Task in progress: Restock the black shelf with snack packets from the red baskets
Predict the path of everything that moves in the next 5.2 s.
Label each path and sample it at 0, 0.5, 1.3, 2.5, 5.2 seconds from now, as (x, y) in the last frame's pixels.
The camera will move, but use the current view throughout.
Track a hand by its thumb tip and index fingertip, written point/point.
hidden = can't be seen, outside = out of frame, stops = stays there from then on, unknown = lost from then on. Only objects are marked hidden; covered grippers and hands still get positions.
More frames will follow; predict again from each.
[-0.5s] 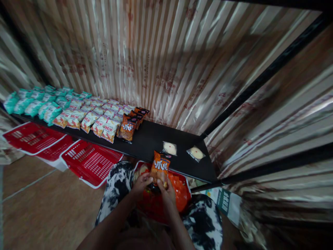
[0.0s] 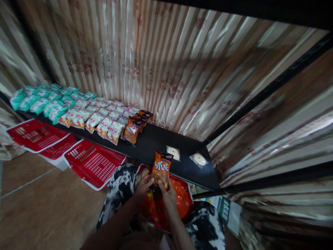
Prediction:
orange puffy snack bag: (162, 169) (160, 167) (149, 153) (132, 132) (132, 135)
left hand: (154, 179)/(154, 177) (153, 176)/(152, 173) (139, 162)/(137, 157) (127, 145)/(126, 138) (129, 138)/(124, 137)
right hand: (159, 180)/(162, 174) (157, 178)/(160, 174) (146, 163)/(148, 160) (130, 142)/(133, 139) (150, 120)/(150, 120)

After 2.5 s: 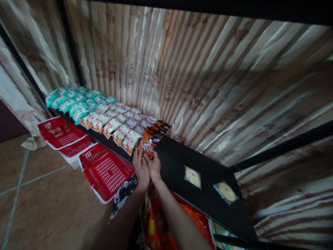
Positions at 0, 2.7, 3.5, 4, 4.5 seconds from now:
left hand: (142, 159)/(141, 151) (145, 151)/(138, 149) stops
right hand: (145, 156)/(148, 152) (168, 134)/(167, 133) (166, 130)/(166, 131) (161, 134)/(160, 135) (165, 138)/(164, 139)

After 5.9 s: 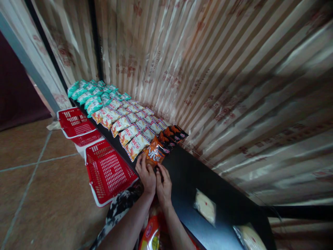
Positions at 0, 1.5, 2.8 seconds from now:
flat orange snack-stick packet: hidden outside (164, 247)
left hand: (147, 165)/(146, 155) (148, 179)/(145, 165) outside
right hand: (159, 172)/(158, 165) (180, 249)/(177, 233) outside

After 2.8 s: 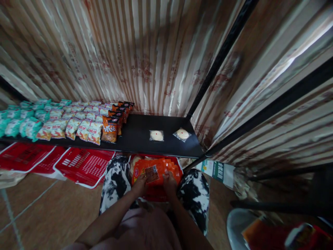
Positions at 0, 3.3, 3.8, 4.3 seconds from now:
left hand: (146, 184)/(150, 177) (145, 175)/(143, 172) (144, 171)/(141, 167) (146, 170)/(143, 165)

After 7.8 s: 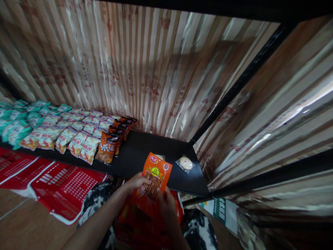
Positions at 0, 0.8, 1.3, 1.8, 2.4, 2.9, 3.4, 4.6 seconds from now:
flat orange snack-stick packet: (154, 181) (154, 157) (150, 142) (144, 136) (141, 134) (141, 132) stops
right hand: (159, 188)/(157, 190) (157, 162)/(157, 160) (153, 147)/(154, 145) (148, 141)/(148, 140) (145, 138)/(146, 137) (145, 137)/(146, 135) (144, 138)/(148, 132) (147, 137)/(149, 133)

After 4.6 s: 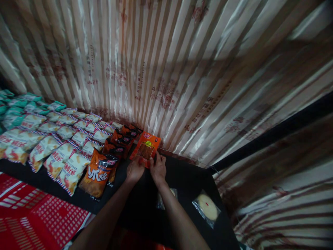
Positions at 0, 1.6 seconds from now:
left hand: (144, 163)/(145, 159) outside
right hand: (153, 158)/(156, 152) outside

